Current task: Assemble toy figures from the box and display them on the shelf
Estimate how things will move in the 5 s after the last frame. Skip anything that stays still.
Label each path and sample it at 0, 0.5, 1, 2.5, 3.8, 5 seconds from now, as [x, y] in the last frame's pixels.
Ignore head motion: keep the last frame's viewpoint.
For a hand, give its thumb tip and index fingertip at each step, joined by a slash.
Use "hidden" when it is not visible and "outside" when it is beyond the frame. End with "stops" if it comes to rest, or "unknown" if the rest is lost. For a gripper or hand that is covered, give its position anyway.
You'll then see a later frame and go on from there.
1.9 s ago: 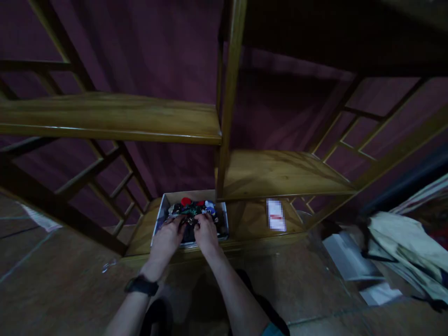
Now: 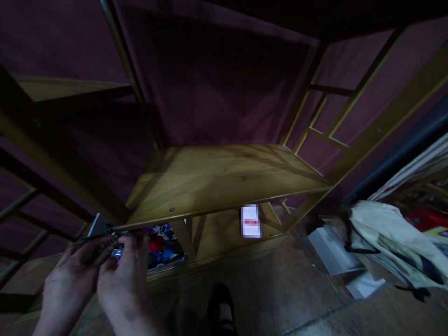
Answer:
green and black toy figure: [106, 237] [105, 236] [106, 235] [129, 230] [143, 232] [125, 233]
right hand: [114, 265]/[116, 241] [114, 262]/[119, 239] [117, 260]/[118, 239] [144, 250]/[145, 231] [152, 244]/[151, 237] [131, 245]/[139, 236]

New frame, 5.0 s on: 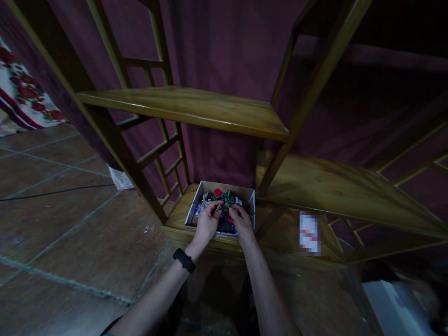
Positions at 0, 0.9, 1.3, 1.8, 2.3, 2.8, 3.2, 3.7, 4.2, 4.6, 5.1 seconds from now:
green and black toy figure: [227, 200] [220, 205] [220, 222] [220, 253] [276, 256] [372, 248] [402, 198] outside [298, 279] [308, 301] [318, 327]
left hand: [222, 212]/[224, 204] [223, 220]/[219, 207] [219, 230]/[215, 215] [219, 265]/[218, 229] [279, 296]/[263, 248] [415, 316]/[364, 270] [405, 234]/[373, 208] outside [285, 328]/[281, 289] outside/[294, 316] outside
right hand: [231, 209]/[231, 205] [230, 214]/[231, 202] [238, 232]/[237, 219] [250, 266]/[250, 242] [309, 298]/[307, 266] [387, 286]/[379, 261] [432, 249]/[410, 223] outside [287, 309]/[284, 280] [286, 323]/[280, 280] [287, 332]/[277, 276]

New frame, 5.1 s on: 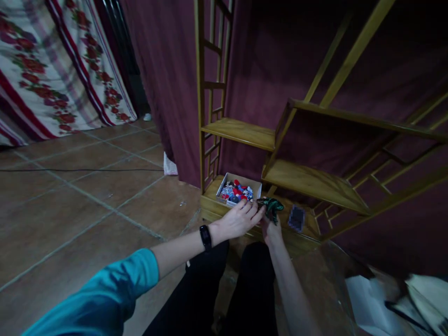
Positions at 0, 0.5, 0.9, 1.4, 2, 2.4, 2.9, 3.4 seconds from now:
green and black toy figure: [272, 207] [278, 209] [281, 190] [334, 158] outside outside outside outside
left hand: [256, 222]/[267, 210] [257, 223]/[270, 213] [272, 203]/[270, 204] [326, 178]/[315, 173] outside/[428, 111] outside [435, 101]/[440, 92] outside
right hand: [262, 211]/[263, 203] [268, 214]/[273, 201] [280, 203]/[285, 191] [334, 192]/[341, 173] outside outside outside outside

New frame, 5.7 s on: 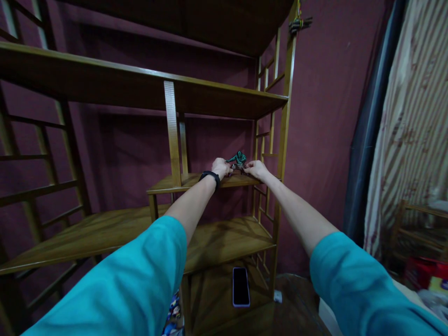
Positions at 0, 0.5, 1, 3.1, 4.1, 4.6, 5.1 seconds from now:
silver and red toy figure with horn-like parts: hidden hidden hidden [133, 308] [129, 306] [112, 320] [121, 327]
right hand: [245, 171]/[246, 170] [246, 172]/[247, 171] [248, 168]/[249, 170] [140, 321]/[138, 317] [139, 312]/[141, 308] unknown

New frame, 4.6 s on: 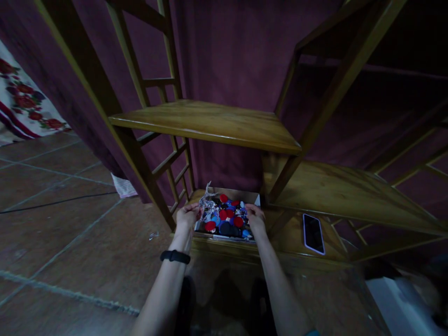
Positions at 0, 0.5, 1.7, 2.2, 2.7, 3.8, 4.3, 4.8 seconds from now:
silver and red toy figure with horn-like parts: [206, 204] [211, 212] [231, 202] [225, 202] [214, 204] [219, 203] [219, 211] [219, 215]
left hand: [203, 208]/[201, 205] [206, 211]/[205, 209] [222, 216]/[223, 202] [221, 214]/[222, 213] [219, 211]/[220, 210] unknown

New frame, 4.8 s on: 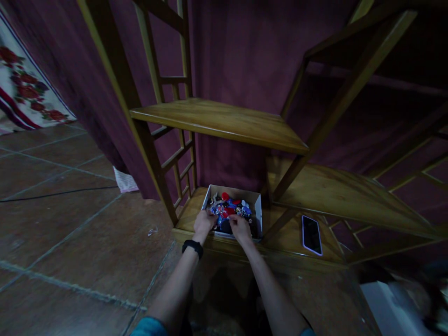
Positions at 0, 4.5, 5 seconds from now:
right hand: [232, 221]/[227, 218] outside outside

